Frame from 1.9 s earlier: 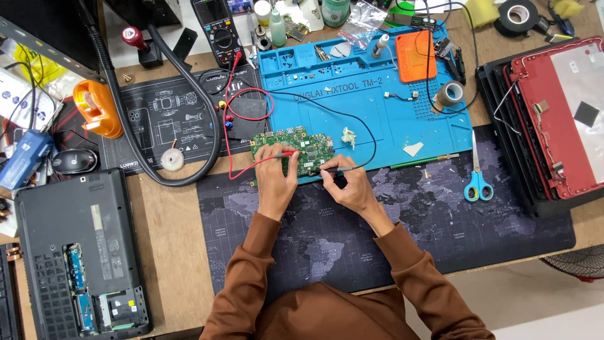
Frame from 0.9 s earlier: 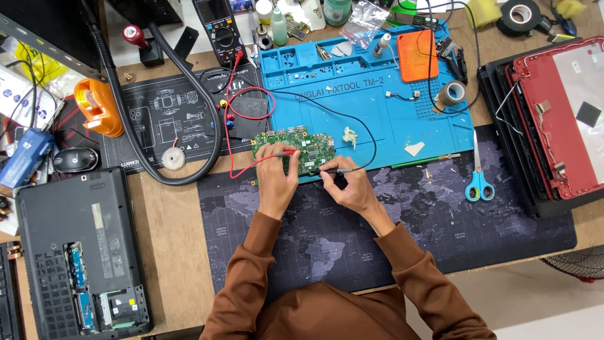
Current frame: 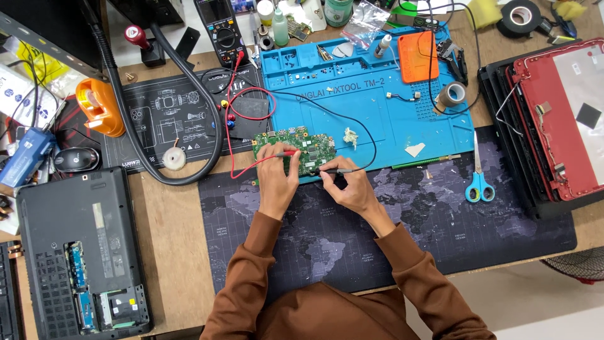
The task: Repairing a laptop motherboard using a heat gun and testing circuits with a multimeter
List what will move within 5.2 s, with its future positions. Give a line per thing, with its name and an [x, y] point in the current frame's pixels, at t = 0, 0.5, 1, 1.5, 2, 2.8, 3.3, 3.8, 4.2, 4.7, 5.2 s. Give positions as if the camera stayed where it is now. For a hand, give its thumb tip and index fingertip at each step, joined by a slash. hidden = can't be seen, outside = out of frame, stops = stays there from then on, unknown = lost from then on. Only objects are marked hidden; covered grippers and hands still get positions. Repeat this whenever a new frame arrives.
red multimeter probe: [285, 153] [285, 153] [285, 152] [285, 153] [284, 153] [228, 187] [248, 188] stops
black multimeter probe: [337, 171] [336, 171] [336, 171] [336, 170] [336, 168] [335, 163] [333, 165] [335, 163] [334, 141] [335, 141] [329, 150]
left hand: [299, 152]/[296, 154] [299, 152]/[295, 155] [298, 152]/[295, 154] [299, 153]/[295, 155] [298, 152]/[295, 154] [241, 180]/[241, 181] [263, 182]/[261, 181] stops
right hand: [321, 172]/[321, 169] [321, 174]/[319, 170] [320, 173]/[318, 169] [320, 171]/[319, 168] [322, 172]/[320, 170] [322, 166]/[323, 166] [321, 165]/[321, 166] [322, 164]/[322, 163] [322, 140]/[323, 139] [324, 140]/[323, 139] [320, 150]/[320, 151]

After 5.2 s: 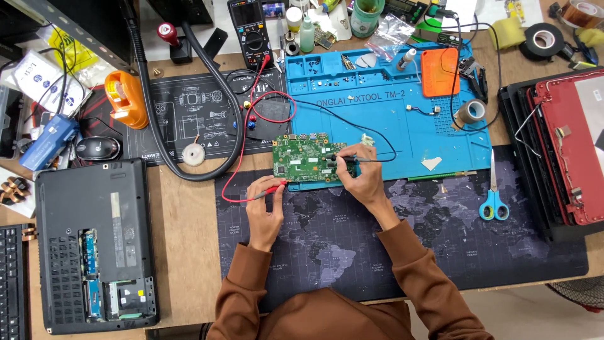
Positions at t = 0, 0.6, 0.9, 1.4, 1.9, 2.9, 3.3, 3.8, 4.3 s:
red multimeter probe: [268, 190] [268, 190] [269, 189] [270, 191] [270, 191] [301, 189] stops
black multimeter probe: [348, 158] [350, 157] [352, 157] [364, 149] [364, 159] [353, 180] stops
left hand: [282, 185]/[281, 184] [282, 185]/[280, 184] [282, 185]/[281, 184] [283, 185]/[282, 184] [285, 186]/[282, 185] [314, 183]/[313, 182] stops
right hand: [339, 157]/[339, 158] [340, 158]/[341, 158] [343, 155]/[343, 156] [356, 145]/[355, 148] [354, 156]/[353, 156] [339, 179]/[339, 179] stops

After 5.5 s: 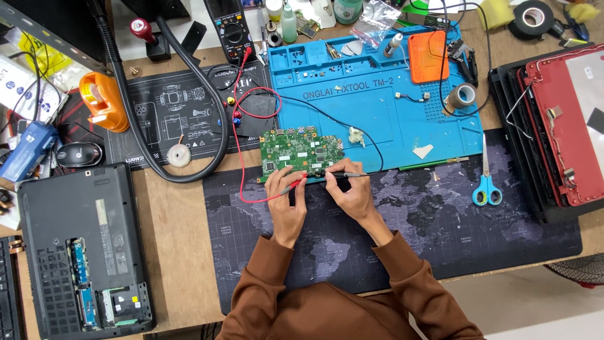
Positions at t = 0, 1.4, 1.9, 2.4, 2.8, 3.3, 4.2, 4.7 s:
red multimeter probe: [292, 185] [295, 185] [296, 185] [298, 184] [299, 184] [303, 186] stops
black multimeter probe: [343, 175] [347, 174] [347, 174] [350, 171] [347, 171] [362, 169] [371, 174] [371, 172]
left hand: [304, 178]/[304, 178] [309, 180]/[308, 179] [309, 180]/[308, 179] [311, 180]/[310, 176] [311, 179]/[310, 174] [316, 181]/[314, 178] stops
right hand: [329, 175]/[329, 175] [333, 174]/[333, 174] [333, 175]/[334, 173] [338, 170]/[338, 169] [336, 170]/[336, 170] [350, 166]/[350, 165] [362, 171]/[361, 172] [362, 170]/[361, 170]

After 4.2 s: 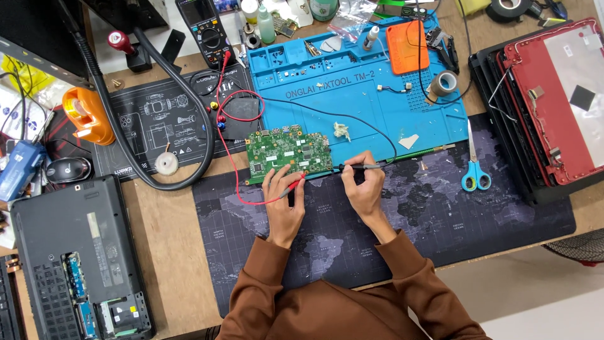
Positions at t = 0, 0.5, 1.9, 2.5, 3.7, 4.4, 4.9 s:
red multimeter probe: [292, 185] [292, 186] [292, 186] [218, 161] [225, 154] stops
black multimeter probe: [357, 167] [357, 165] [357, 160] [355, 152] [354, 152] [335, 140] [327, 138]
left hand: [304, 180]/[302, 179] [303, 180]/[301, 179] [303, 180]/[302, 179] [231, 151]/[230, 151] [238, 147]/[237, 146] stops
right hand: [348, 166]/[347, 166] [348, 165]/[347, 164] [347, 156]/[345, 157] [350, 149]/[350, 151] [350, 150]/[350, 152] [325, 138]/[324, 139] [317, 134]/[317, 137]

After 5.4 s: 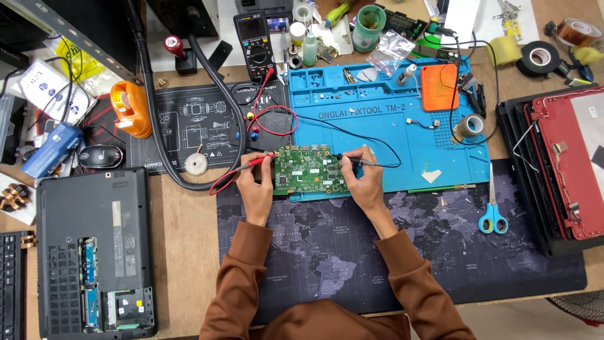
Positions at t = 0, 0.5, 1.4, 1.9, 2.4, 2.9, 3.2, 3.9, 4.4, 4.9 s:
red multimeter probe: [255, 161] [245, 179] [330, 109] [290, 64] [286, 80] [275, 94] stops
black multimeter probe: [355, 160] [343, 152] hidden hidden hidden hidden hidden hidden hidden hidden
crumpled white tissue wad: [366, 155] [366, 155] [366, 155] [366, 155] [366, 155] [366, 156] [366, 156] [366, 158] [289, 160] [288, 157]
left hand: [268, 157]/[267, 157] [255, 175]/[258, 173] [256, 139]/[245, 145] [209, 40]/[223, 28] [237, 62]/[221, 41] [272, 167]/[269, 152] [278, 181]/[276, 166] [279, 182]/[278, 171] stops
right hand: [347, 156]/[345, 158] [335, 153]/[327, 165] [328, 115]/[314, 110] [283, 74]/[282, 41] [276, 85]/[287, 62] [315, 182]/[324, 140] [321, 199]/[333, 153] [364, 157]/[363, 155] [293, 167]/[295, 166] [289, 157]/[291, 157]

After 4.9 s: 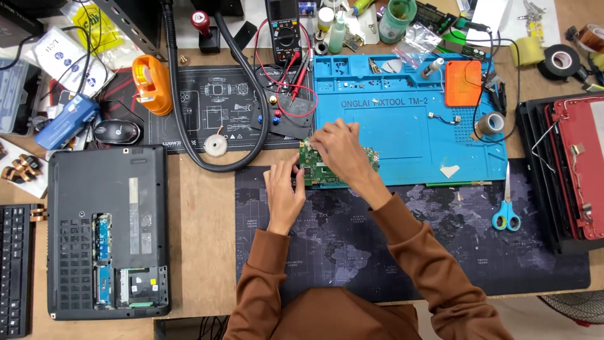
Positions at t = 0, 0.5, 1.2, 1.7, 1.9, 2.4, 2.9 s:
green laptop motherboard: [338, 163] [338, 164] [339, 164] [343, 162] [362, 157] [451, 151] [463, 147]
crumpled white tissue wad: [310, 144] [313, 142] [320, 109] stops
left hand: [303, 172]/[301, 156] [303, 171]/[301, 156] [305, 172]/[303, 155] [311, 169]/[311, 153] [333, 159]/[335, 146] [428, 144]/[427, 130] [441, 152]/[438, 132]
right hand: [313, 143]/[314, 144] [317, 155]/[317, 156] [336, 150]/[344, 121] [353, 191]/[364, 142] [371, 185]/[383, 140] [461, 178]/[488, 138] [468, 172]/[498, 138]

